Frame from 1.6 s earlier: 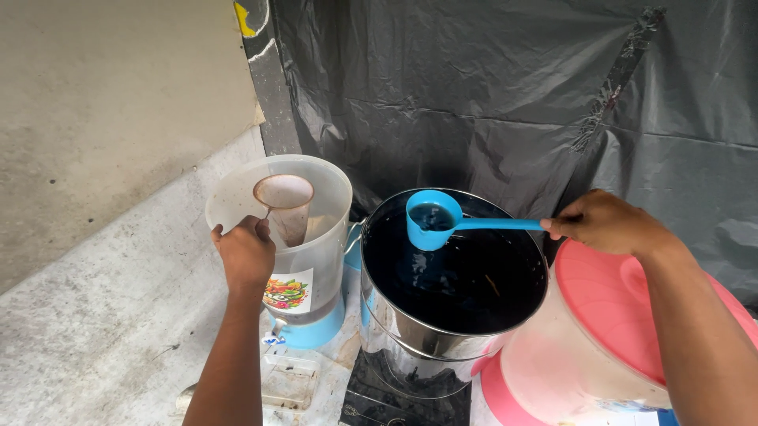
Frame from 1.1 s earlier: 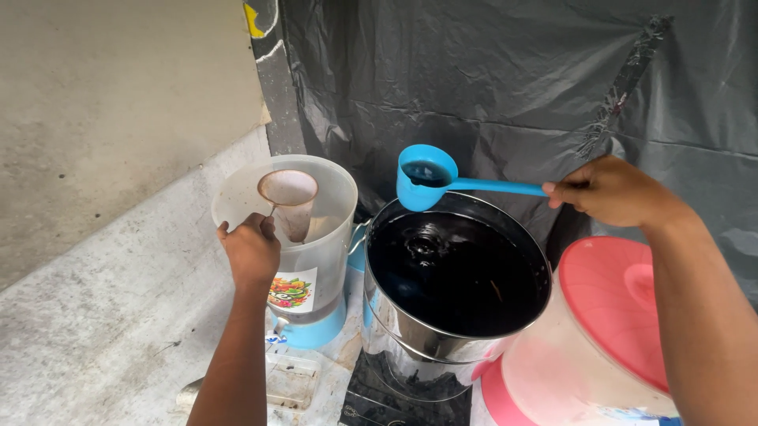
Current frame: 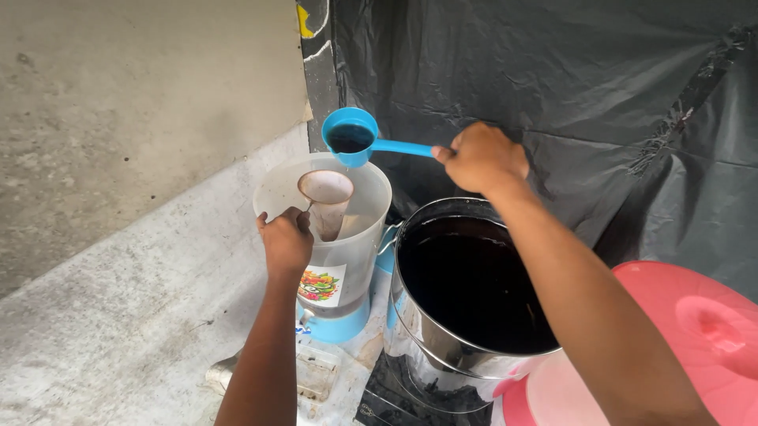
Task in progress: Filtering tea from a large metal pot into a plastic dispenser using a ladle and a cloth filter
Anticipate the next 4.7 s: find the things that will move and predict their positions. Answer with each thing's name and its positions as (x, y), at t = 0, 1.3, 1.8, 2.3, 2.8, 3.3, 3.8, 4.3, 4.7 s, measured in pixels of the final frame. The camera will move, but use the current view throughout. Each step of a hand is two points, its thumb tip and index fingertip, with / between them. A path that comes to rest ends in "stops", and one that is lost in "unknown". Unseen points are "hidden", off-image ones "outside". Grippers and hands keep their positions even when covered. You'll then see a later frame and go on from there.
blue plastic ladle: (370, 142) (356, 143) (354, 147) (350, 150) (347, 148) (350, 149) (363, 143) (387, 157) (393, 169)
right hand: (438, 154)/(449, 158) (418, 167)/(432, 168) (416, 175)/(432, 171) (413, 178)/(429, 171) (413, 180)/(429, 173) (421, 182)/(436, 176) (438, 181)/(445, 184) (466, 197)/(469, 200) (468, 213)/(470, 213)

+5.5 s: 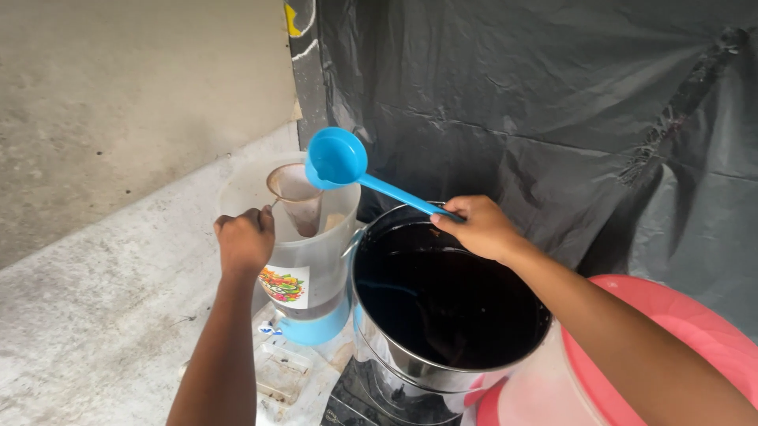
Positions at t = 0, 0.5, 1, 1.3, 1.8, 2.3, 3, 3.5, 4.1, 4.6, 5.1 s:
right hand: (432, 218)/(436, 215) (440, 222)/(439, 212) (443, 216)/(443, 207) (446, 218)/(448, 207) (450, 216)/(453, 205) (445, 220)/(448, 207) stops

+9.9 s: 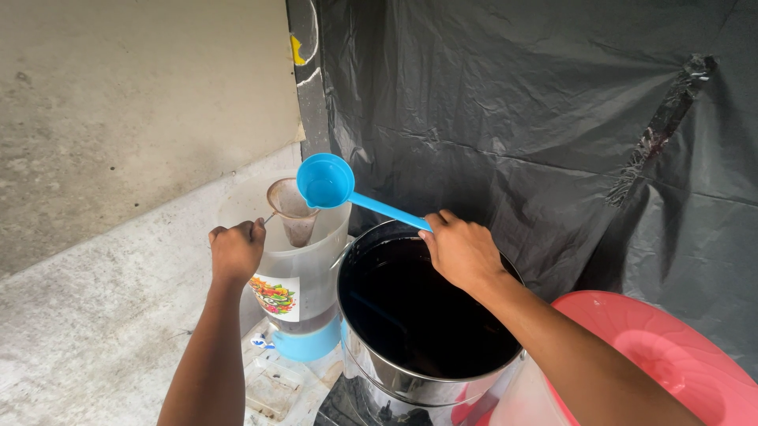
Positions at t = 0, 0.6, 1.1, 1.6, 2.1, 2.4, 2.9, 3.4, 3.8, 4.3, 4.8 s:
blue plastic ladle: (346, 193) (346, 189) (349, 180) (354, 173) (354, 175) (355, 178) (355, 185) stops
cloth filter with wire handle: (295, 209) (294, 205) (293, 198) (291, 194) (292, 194) (295, 198) stops

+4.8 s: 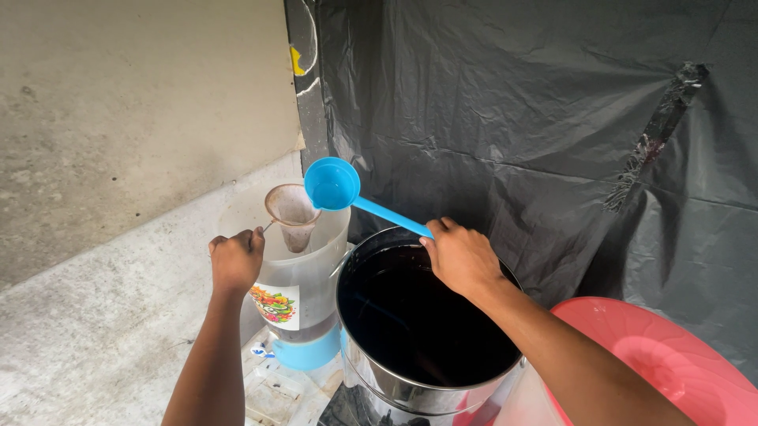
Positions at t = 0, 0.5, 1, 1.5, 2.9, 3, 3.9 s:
right hand: (427, 241)/(431, 230) (427, 239)/(431, 231) (426, 241)/(430, 230) (428, 237)/(432, 224) (423, 250)/(424, 253) (424, 249)/(426, 250) (421, 255)/(422, 249)

